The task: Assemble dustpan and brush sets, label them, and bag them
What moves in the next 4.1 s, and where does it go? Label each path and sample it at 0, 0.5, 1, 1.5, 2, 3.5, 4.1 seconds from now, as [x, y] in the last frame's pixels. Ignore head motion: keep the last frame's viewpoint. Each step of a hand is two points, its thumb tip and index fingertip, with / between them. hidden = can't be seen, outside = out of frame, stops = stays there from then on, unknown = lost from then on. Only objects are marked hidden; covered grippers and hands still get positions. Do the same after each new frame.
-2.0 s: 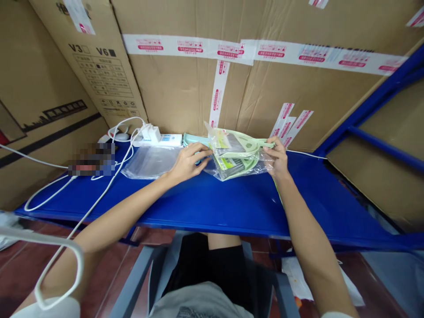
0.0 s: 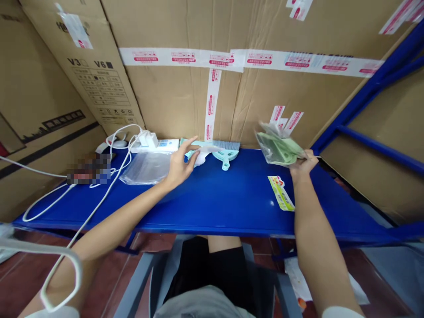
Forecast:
green dustpan and brush set: [282, 147] [267, 158] stops
yellow-green label card: [282, 193] [282, 193] [282, 193] [282, 193] [278, 190] [223, 184] [215, 181]
yellow-green label card: [201, 155] [212, 166] [217, 176] [223, 180] [277, 185] [224, 182] [216, 179]
clear plastic wrapping bags: [278, 146] [263, 159] stops
left hand: [199, 152]/[196, 137] [205, 164]/[214, 154] [206, 174]/[220, 165] [210, 173]/[221, 173] [203, 163]/[210, 160] [214, 183]/[219, 178] [217, 182]/[211, 184]
right hand: [302, 147]/[306, 155] [291, 154]/[294, 149] [228, 175]/[222, 172] [214, 180]/[222, 178] [276, 189]/[284, 187] [235, 184]/[232, 185] [224, 186]/[219, 182]

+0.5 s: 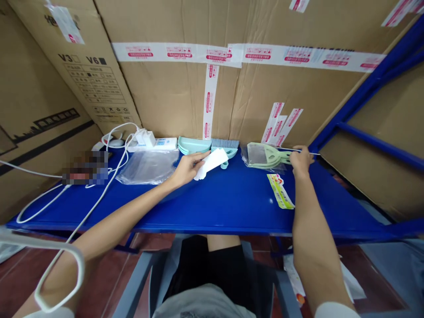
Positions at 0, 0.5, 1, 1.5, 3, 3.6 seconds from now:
yellow-green label card: [280, 191] [280, 191] [280, 191] [277, 187] [222, 182] [213, 179]
yellow-green label card: [211, 163] [215, 174] [222, 178] [276, 182] [223, 180] [214, 177]
left hand: [203, 161]/[212, 152] [205, 171]/[218, 163] [208, 171]/[219, 171] [201, 161]/[208, 158] [212, 181]/[217, 175] [216, 181]/[209, 182]
right hand: [291, 151]/[293, 146] [227, 173]/[220, 170] [212, 178]/[220, 176] [275, 186]/[283, 184] [234, 182]/[231, 182] [223, 184]/[218, 180]

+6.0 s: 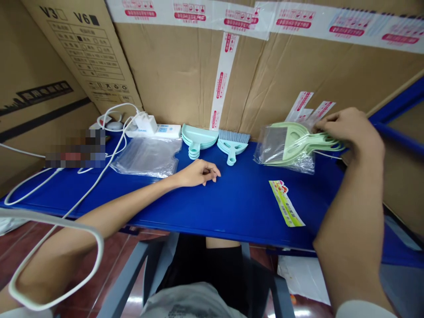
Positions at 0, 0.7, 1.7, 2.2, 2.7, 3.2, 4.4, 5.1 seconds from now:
green dustpan and brush set: hidden [285, 141] [290, 146] [294, 145] [288, 149] [289, 152] [285, 152] [282, 145]
clear plastic wrapping bags: hidden [278, 139] [284, 144] [286, 145] [286, 148] [292, 148] [310, 125] [207, 104]
left hand: [218, 176]/[221, 178] [217, 176]/[221, 178] [278, 133]/[279, 125] [281, 141]/[277, 133] [281, 134]/[276, 133] [279, 131]/[277, 130] [287, 108]/[283, 106] [194, 70]/[185, 68]

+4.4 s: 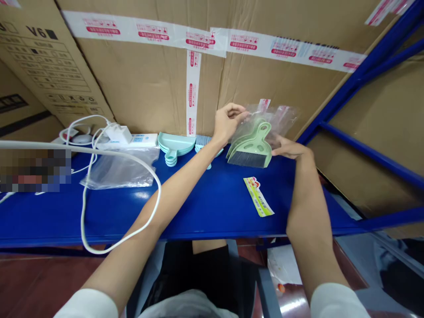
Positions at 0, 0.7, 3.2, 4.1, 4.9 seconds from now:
clear plastic wrapping bags: [265, 126] [179, 112] hidden hidden hidden
stack of clear plastic bags: [121, 168] [121, 168] [108, 146] [126, 142] [131, 166]
left hand: [248, 113]/[244, 111] [161, 82]/[151, 80] [104, 143]/[92, 122] [118, 143]/[106, 128] [132, 155]/[130, 142]
right hand: [269, 153]/[260, 129] [254, 146]/[254, 142] unknown

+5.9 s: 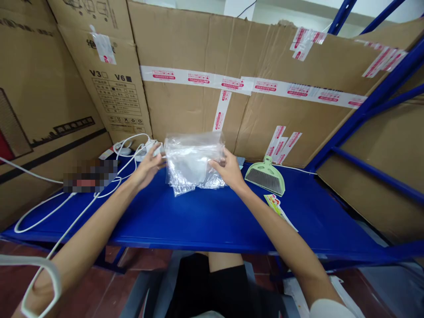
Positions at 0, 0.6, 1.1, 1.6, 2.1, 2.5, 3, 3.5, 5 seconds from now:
stack of clear plastic bags: [194, 163] [204, 165] [202, 171] [203, 170] [201, 169] [210, 193] [219, 214] [216, 215] [215, 222]
left hand: [168, 159]/[166, 145] [187, 173]/[182, 164] [184, 166]/[181, 163] [184, 171]/[179, 163] [185, 173]/[182, 166] [192, 187]/[179, 170] [197, 208]/[211, 195] [203, 228]/[207, 197] [213, 205]/[214, 189]

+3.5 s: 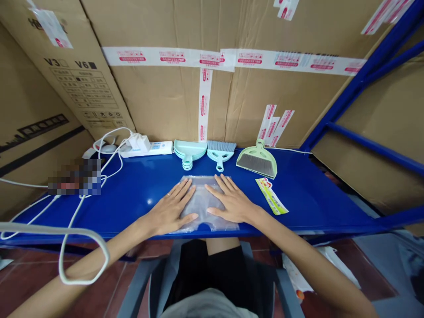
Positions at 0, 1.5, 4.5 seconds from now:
stack of clear plastic bags: [202, 203] [197, 211] [138, 168]
left hand: [195, 217]/[197, 186] [200, 193]/[203, 178] [195, 120]/[196, 119]
right hand: [208, 212]/[206, 185] [218, 239]/[212, 219] [252, 147]/[261, 144]

